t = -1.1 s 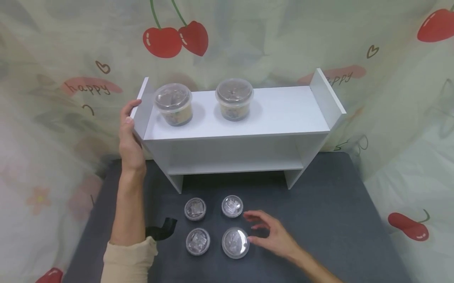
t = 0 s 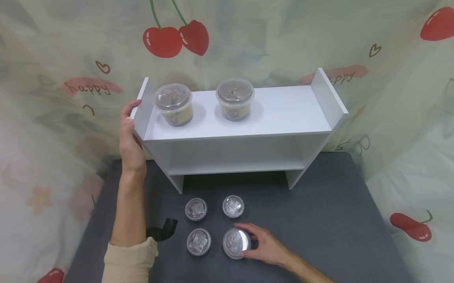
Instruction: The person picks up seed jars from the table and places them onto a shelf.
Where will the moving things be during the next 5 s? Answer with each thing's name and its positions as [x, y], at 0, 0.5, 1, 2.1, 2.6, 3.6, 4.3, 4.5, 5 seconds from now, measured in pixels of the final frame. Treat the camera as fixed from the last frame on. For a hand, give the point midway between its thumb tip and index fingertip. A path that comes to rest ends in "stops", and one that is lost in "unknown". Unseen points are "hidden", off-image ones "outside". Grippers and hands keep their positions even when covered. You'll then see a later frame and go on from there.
clear lidded seed jar with yellow label: [236, 243] [236, 243] [236, 243] [240, 234] [245, 229] [256, 208] [264, 192] [266, 187] [275, 169]
right hand: [237, 236] [235, 238] [234, 238] [239, 228] [243, 224] [253, 203] [263, 187] [266, 183] [274, 167]

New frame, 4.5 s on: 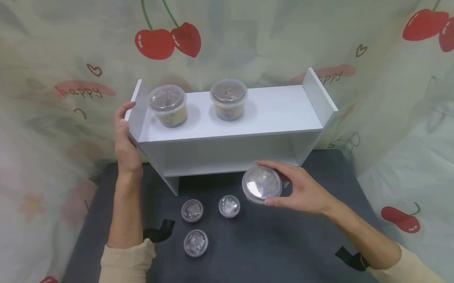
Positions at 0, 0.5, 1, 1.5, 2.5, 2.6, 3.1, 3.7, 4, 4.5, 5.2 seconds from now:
clear lidded seed jar with yellow label: [262, 185] [269, 167] [277, 141] [281, 112] [276, 95] stops
left hand: [133, 112] [134, 113] [134, 113] [133, 113] [133, 113] [133, 113] [133, 113] [133, 112] [129, 113] [134, 136] [142, 165]
right hand: [261, 181] [269, 165] [277, 137] [281, 109] [279, 87] [278, 87] [280, 88] [284, 86] [291, 83] [305, 84] [313, 90]

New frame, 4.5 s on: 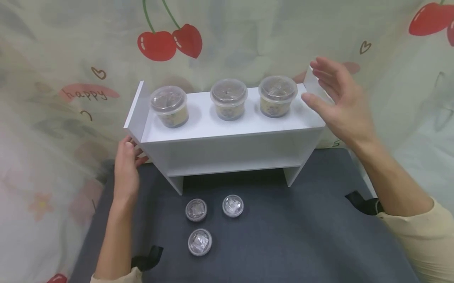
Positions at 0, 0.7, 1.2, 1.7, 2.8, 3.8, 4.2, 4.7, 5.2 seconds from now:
left hand: [137, 136] [145, 165] [155, 184] [169, 200] [192, 231] [204, 238] [205, 239] [206, 239] [209, 237]
right hand: [306, 82] [314, 89] [317, 93] [318, 95] [321, 96] stops

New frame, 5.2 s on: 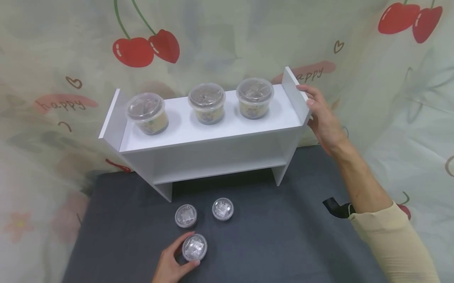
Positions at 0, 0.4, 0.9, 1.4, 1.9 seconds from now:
clear lidded seed jar with red label: [194, 248] [198, 245] [196, 236] [194, 229] [188, 216]
left hand: [198, 243] [200, 239] [198, 233] [195, 224] [189, 212]

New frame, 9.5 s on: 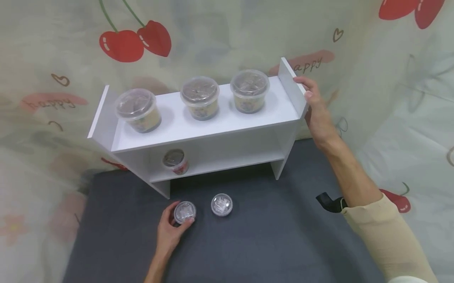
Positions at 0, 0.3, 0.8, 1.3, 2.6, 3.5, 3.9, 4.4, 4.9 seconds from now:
small clear lidded seed jar: [185, 213] [186, 213] [186, 212] [187, 209] [192, 197] [205, 179] [208, 171] [214, 160] [217, 156]
left hand: [187, 208] [190, 208] [189, 208] [188, 205] [193, 193] [205, 177] [207, 169] [212, 158] [215, 153]

